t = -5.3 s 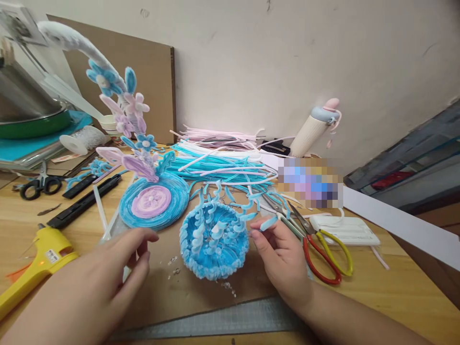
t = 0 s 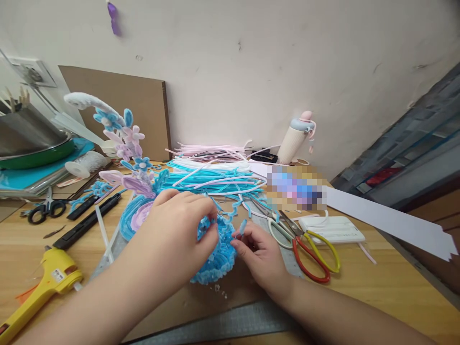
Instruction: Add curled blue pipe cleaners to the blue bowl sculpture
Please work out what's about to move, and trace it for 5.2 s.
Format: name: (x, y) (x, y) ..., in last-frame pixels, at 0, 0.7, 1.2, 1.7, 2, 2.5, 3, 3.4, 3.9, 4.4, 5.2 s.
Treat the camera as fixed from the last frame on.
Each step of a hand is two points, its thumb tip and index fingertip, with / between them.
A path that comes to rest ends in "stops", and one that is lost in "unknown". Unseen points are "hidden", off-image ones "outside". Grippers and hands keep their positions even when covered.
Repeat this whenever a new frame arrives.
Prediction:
blue pipe cleaner bowl sculpture: (214, 251) (217, 247) (207, 247) stops
left hand: (213, 222)/(215, 227) (214, 226)/(226, 223) unknown
right hand: (232, 240)/(233, 242) (232, 239)/(235, 245) (232, 240)/(234, 242) (234, 246)/(236, 233) (255, 240)/(256, 260) (216, 287)/(221, 259) (228, 269)/(219, 261) (229, 263)/(219, 257) (229, 262)/(218, 254) (230, 263)/(218, 255) (228, 263)/(226, 267)

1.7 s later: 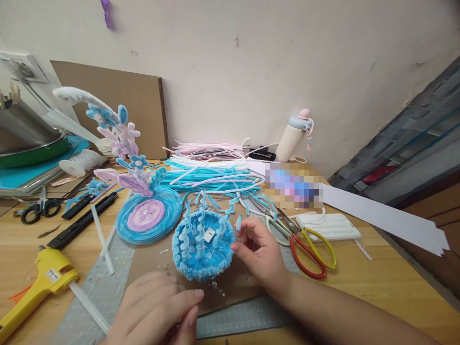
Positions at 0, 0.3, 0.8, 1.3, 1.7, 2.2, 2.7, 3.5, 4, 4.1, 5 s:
right hand: (231, 243)/(234, 231) (252, 237)/(254, 258) (214, 285)/(219, 257) (225, 267)/(217, 259) (227, 261)/(217, 255) (227, 260)/(215, 252) (227, 260)/(216, 253) (226, 261)/(223, 265) (226, 260)/(226, 267) (226, 261)/(222, 264) (225, 258)/(220, 262)

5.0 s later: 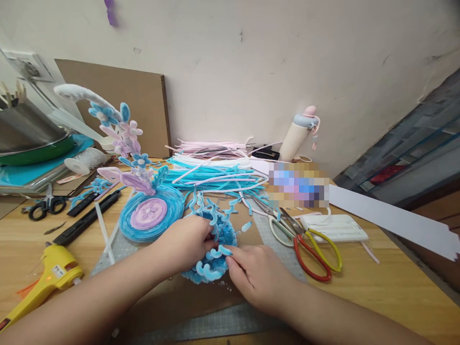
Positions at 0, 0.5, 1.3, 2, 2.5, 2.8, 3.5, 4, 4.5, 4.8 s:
left hand: (212, 241)/(208, 248) (212, 242)/(205, 249) (213, 245)/(210, 251) (212, 244)/(218, 248) (217, 239)/(209, 248) (219, 237)/(213, 244) (211, 227)/(217, 229) (170, 248)/(176, 243) (164, 240)/(170, 240) (166, 242)/(173, 236)
right hand: (228, 259)/(222, 262) (227, 260)/(218, 260) (227, 261)/(217, 262) (227, 260)/(221, 265) (227, 260)/(216, 257) (227, 261)/(215, 257) (227, 260)/(216, 258) (227, 271)/(216, 261) (263, 228)/(263, 249) (246, 223)/(242, 219)

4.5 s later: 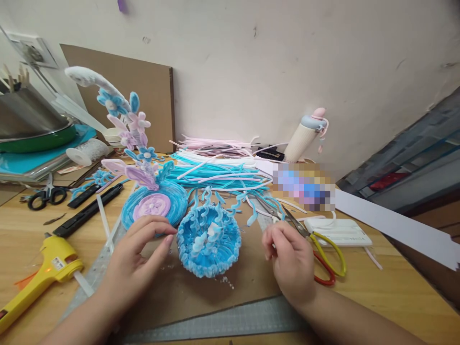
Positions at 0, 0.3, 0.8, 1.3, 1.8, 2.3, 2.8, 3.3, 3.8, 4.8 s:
left hand: (169, 237)/(175, 237) (171, 238)/(179, 232) (174, 241)/(178, 233) (166, 233)/(170, 224) (189, 207)/(192, 195) (218, 203)/(218, 203) (227, 216)/(226, 215) (231, 221)/(231, 220) (229, 218)/(230, 217) (229, 220)/(227, 219)
right hand: (272, 229)/(271, 250) (253, 223)/(248, 218) (253, 226)/(240, 223) (246, 225)/(240, 221) (234, 223)/(226, 217) (227, 219)/(226, 218) (226, 217)/(229, 219) (226, 217)/(229, 216) (227, 213)/(231, 215) (227, 217)/(229, 216)

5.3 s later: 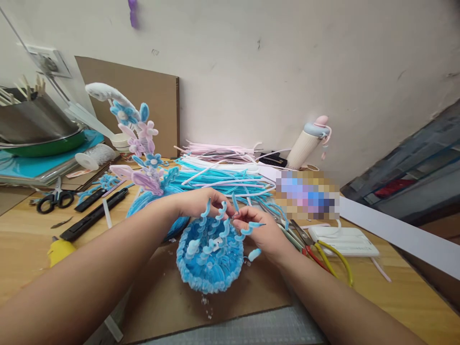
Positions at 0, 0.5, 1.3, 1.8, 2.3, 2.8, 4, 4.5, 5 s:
left hand: (230, 218)/(230, 216) (196, 220)/(199, 221) (185, 259)/(180, 259) (195, 265)/(197, 265) (191, 283)/(198, 274) (179, 278)/(203, 271) (182, 294)/(190, 264) (174, 268)/(182, 263) (191, 271)/(191, 271)
right hand: (232, 222)/(234, 220) (245, 229)/(245, 224) (243, 256)/(253, 263) (240, 250)/(250, 258) (239, 253)/(249, 259) stops

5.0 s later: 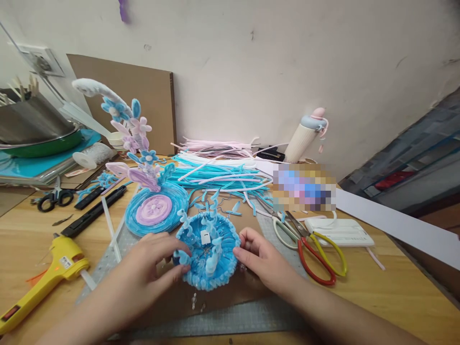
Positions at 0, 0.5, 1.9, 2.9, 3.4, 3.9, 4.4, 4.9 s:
left hand: (186, 263)/(187, 263) (190, 248)/(190, 250) unknown
right hand: (231, 246)/(243, 250) (232, 247)/(243, 251) (230, 252)/(239, 251) (231, 245)/(239, 245) (230, 246)/(239, 246) (230, 245)/(239, 245) (236, 235)/(243, 235) (243, 224)/(246, 226)

